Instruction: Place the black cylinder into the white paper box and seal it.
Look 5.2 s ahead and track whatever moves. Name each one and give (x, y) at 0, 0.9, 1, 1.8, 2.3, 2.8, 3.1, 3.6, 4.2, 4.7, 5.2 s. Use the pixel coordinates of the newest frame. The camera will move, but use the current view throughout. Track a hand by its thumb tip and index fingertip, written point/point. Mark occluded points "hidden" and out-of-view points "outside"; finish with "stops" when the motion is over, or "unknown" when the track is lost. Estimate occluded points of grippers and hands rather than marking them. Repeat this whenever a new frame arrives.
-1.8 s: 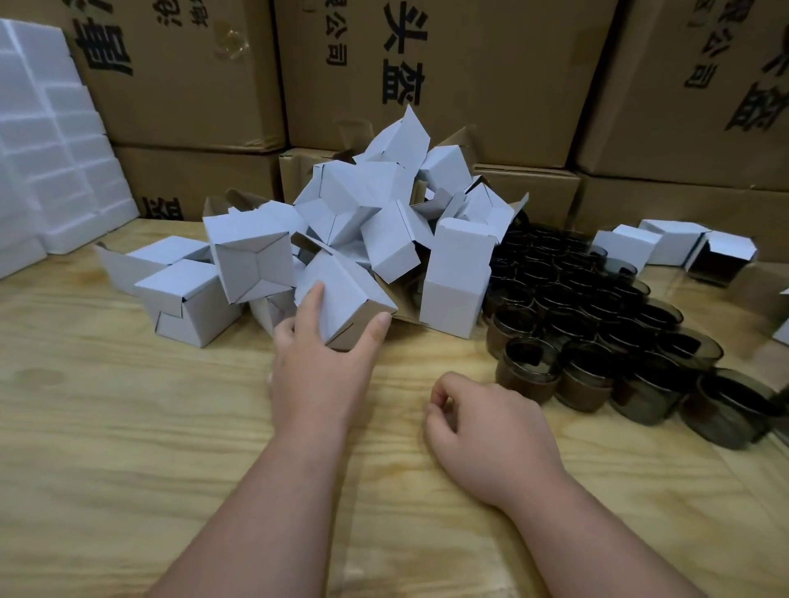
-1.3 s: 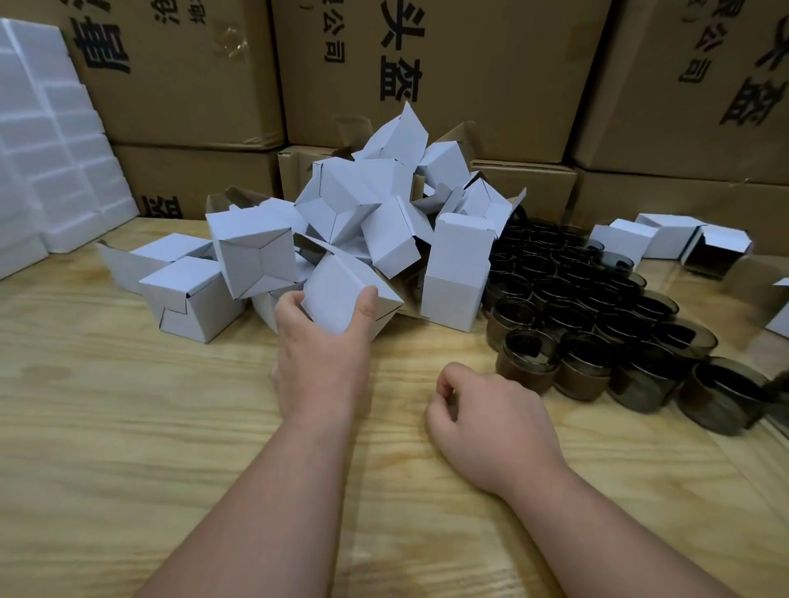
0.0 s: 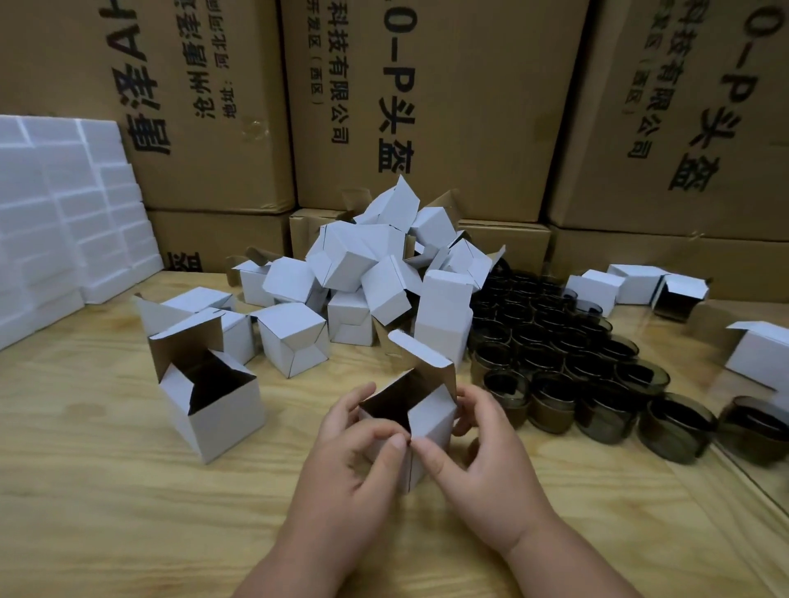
white paper box: (411, 422) (385, 421) (385, 419) (420, 427) (418, 430) (424, 428) (421, 427) (429, 432) (429, 436) stops
dark glass cylinder with brown band: (504, 396) (484, 401) (471, 407) (481, 356) (446, 369) (420, 399) (420, 414) (436, 421) (436, 421) hidden hidden
left hand: (404, 439)/(417, 442) (391, 420)/(369, 382) (396, 422)/(371, 386) (435, 446)/(395, 382) (437, 447)/(391, 386) (430, 445)/(393, 380) (434, 444)/(396, 373) (435, 439)/(419, 395) (395, 417)/(398, 365) (403, 420)/(402, 381) (416, 429)/(400, 381)
right hand: (413, 445)/(441, 390) (463, 416)/(468, 381) (465, 417)/(461, 389) (487, 395)/(500, 375) (449, 404)/(459, 383) (425, 428)/(427, 418) (424, 429)/(419, 436) (466, 398)/(466, 368) (469, 400)/(461, 373) (451, 413)/(447, 376) (455, 407)/(447, 380)

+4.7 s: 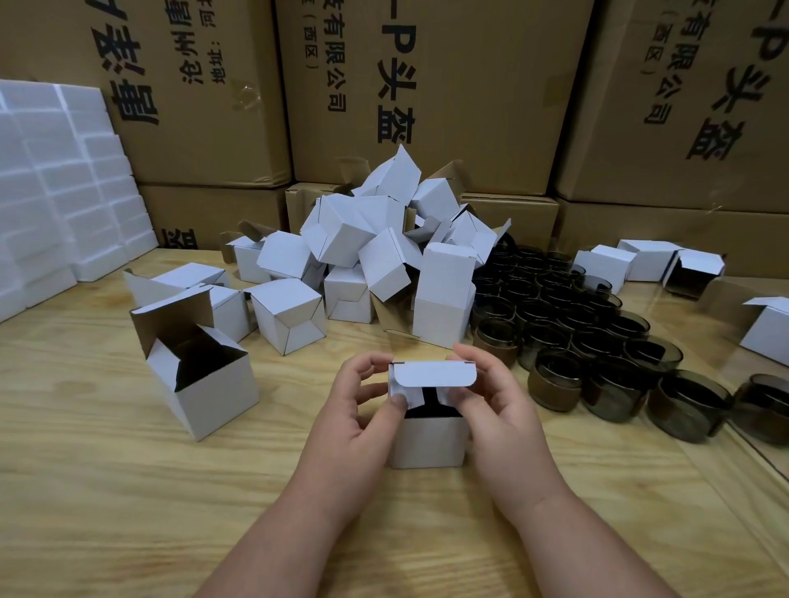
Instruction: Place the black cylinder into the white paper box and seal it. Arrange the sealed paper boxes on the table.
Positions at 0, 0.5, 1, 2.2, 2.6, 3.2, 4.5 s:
white paper box: (429, 415) (430, 416) (426, 414) (354, 383) (338, 366) (279, 359) (279, 359)
white paper box: (205, 379) (205, 379) (205, 379) (205, 379) (163, 342) (200, 336) (397, 396)
dark glass cylinder with brown band: (557, 379) (557, 379) (557, 379) (557, 379) (557, 379) (557, 379) (507, 378)
left hand: (399, 397)/(399, 357) (412, 407)/(397, 357) (406, 406)/(404, 371) (204, 334)/(55, 326) (184, 334)/(52, 319) (98, 335)/(77, 309) (410, 411)/(377, 340)
right hand: (450, 390)/(447, 352) (454, 384)/(446, 356) (456, 407)/(445, 373) (367, 408)/(369, 368) (352, 389)/(351, 353) (292, 385)/(306, 318) (490, 386)/(497, 369)

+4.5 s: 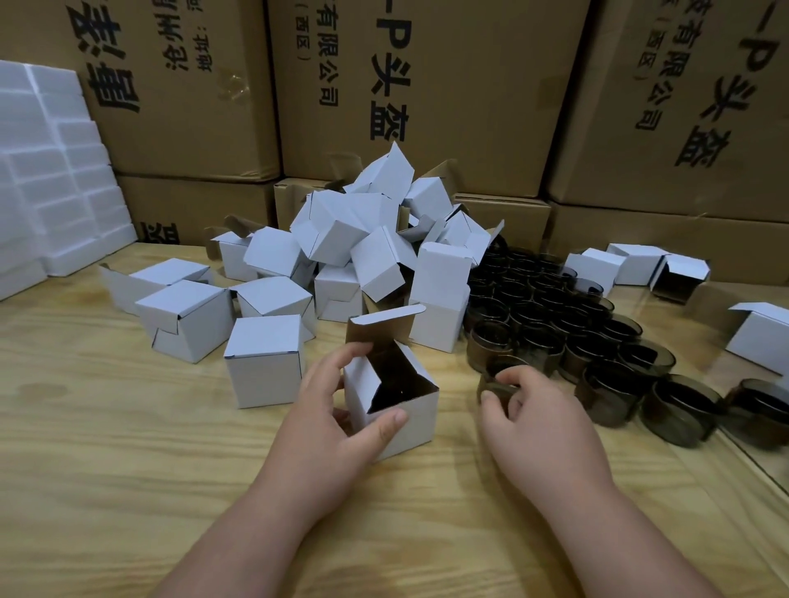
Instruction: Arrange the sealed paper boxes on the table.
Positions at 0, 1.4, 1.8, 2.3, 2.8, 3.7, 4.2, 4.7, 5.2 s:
white paper box: (392, 401) (402, 409) (406, 412) (415, 406) (430, 394) (433, 391) (439, 395) stops
dark glass cylinder with brown band: (503, 382) (430, 354) (418, 365) (414, 368) (434, 367) (448, 380) (448, 380) hidden hidden
left hand: (407, 418)/(373, 343) (421, 423)/(366, 349) (423, 422)/(373, 347) (418, 420)/(385, 343) (433, 411)/(395, 325) (408, 366)/(416, 352) (413, 372)/(413, 330) (424, 376)/(423, 334) (435, 372)/(419, 341)
right hand: (487, 390)/(494, 373) (430, 388)/(456, 371) (419, 395)/(435, 369) (416, 397)/(430, 375) (433, 392)/(441, 384) (479, 361)/(474, 340) (490, 351)/(467, 353) (468, 361)/(469, 332) (481, 360)/(473, 347)

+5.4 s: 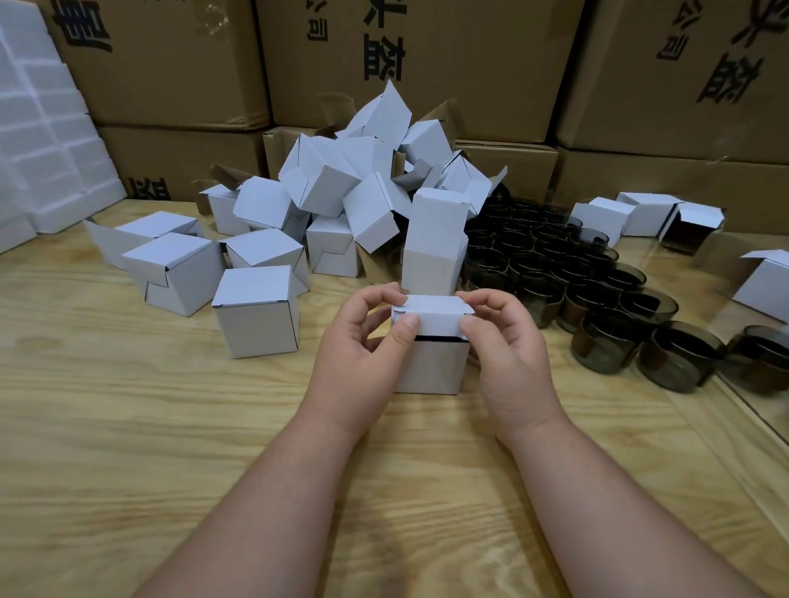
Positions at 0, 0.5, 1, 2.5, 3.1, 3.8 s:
white paper box: (256, 311) (256, 311) (256, 311) (267, 307) (240, 311) (240, 311)
white paper box: (430, 345) (429, 343) (423, 338) (335, 314) (310, 313) (310, 313)
white paper box: (268, 254) (268, 254) (268, 254) (268, 254) (268, 254) (254, 214)
left hand: (413, 316)/(407, 303) (412, 306)/(410, 299) (408, 326)/(409, 327) (285, 297)/(275, 282) (162, 297)/(125, 294) (180, 292)/(147, 280)
right hand: (466, 323)/(461, 303) (462, 318)/(457, 303) (448, 331)/(452, 322) (351, 324)/(350, 292) (301, 237)/(324, 231) (235, 220)/(274, 187)

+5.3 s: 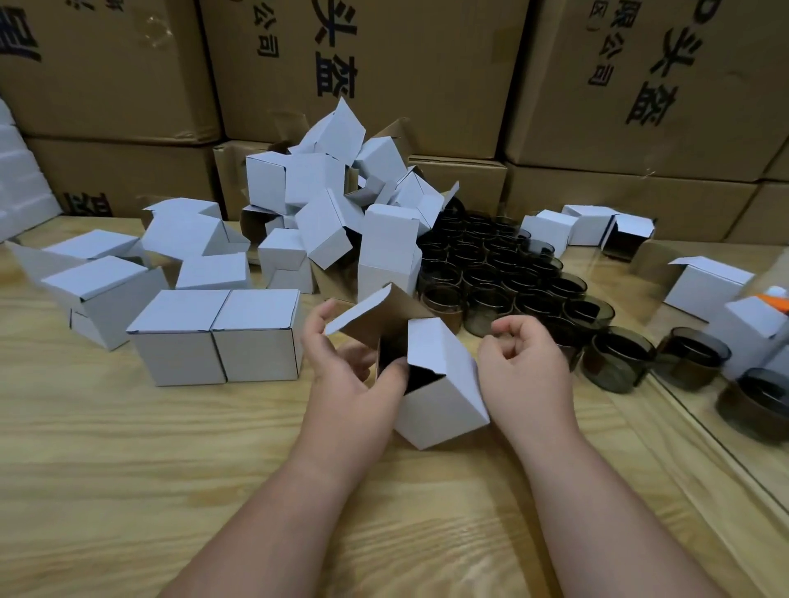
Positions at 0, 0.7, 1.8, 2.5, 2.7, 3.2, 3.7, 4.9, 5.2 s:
white paper box: (429, 380) (400, 379) (402, 372) (411, 374) (413, 375) (401, 377) (403, 378) (410, 377) (412, 377)
dark glass cylinder with brown band: (557, 339) (548, 340) (481, 333) (379, 331) (394, 323) (435, 316) (410, 340) hidden hidden
left hand: (411, 356)/(347, 297) (387, 341)/(362, 317) (429, 360)/(372, 311) (415, 359)/(422, 346) (413, 363)/(393, 332) (388, 362)/(373, 321) (380, 360)/(379, 304) (382, 345)/(386, 313) (387, 339)/(392, 325)
right hand: (491, 341)/(488, 331) (504, 338)/(538, 322) (463, 333)/(485, 342) (385, 365)/(405, 351) (398, 354)/(416, 341) (430, 339)/(445, 333) (402, 366)/(422, 366) (438, 351)/(431, 306) (451, 331)/(424, 313)

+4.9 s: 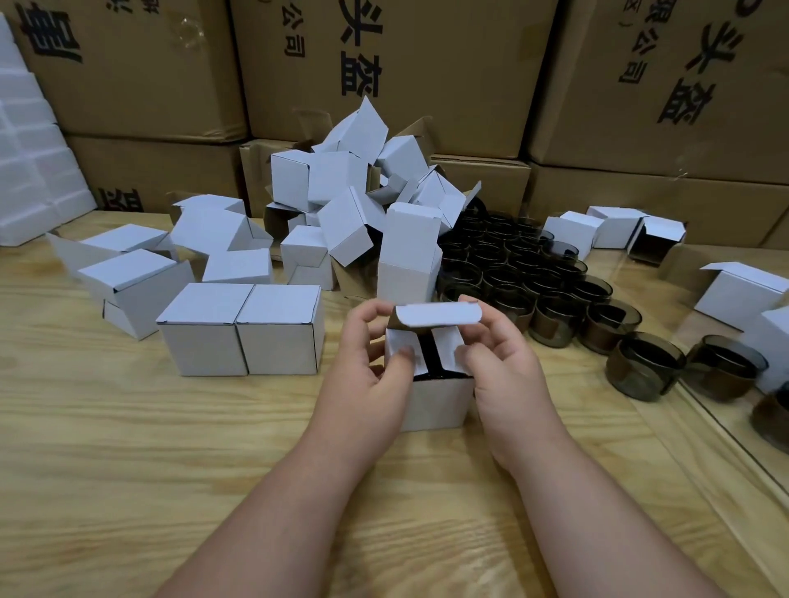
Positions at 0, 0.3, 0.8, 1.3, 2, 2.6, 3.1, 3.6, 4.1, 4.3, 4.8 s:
white paper box: (429, 376) (431, 376) (426, 371) (422, 369) (421, 367) (371, 325) (350, 326) (339, 332) stops
white paper box: (136, 292) (136, 292) (136, 292) (136, 292) (136, 292) (136, 292) (136, 292) (136, 292) (137, 280) (131, 287) (15, 226)
left hand: (402, 343)/(407, 311) (407, 336)/(413, 323) (416, 350)/(415, 322) (402, 354)/(412, 337) (394, 366)/(414, 337) (197, 301)/(160, 266) (217, 309)/(208, 291) (102, 279)/(37, 249) (164, 274)/(99, 225) (144, 286)/(92, 227) (61, 245)/outside
right hand: (458, 351)/(452, 305) (473, 331)/(445, 312) (445, 345)/(451, 325) (441, 356)/(448, 343) (431, 374)/(434, 348) (378, 327)/(389, 289) (354, 331)/(358, 299) (389, 302)/(390, 288) (397, 306)/(390, 299) (398, 307)/(391, 300) (404, 313)/(399, 306)

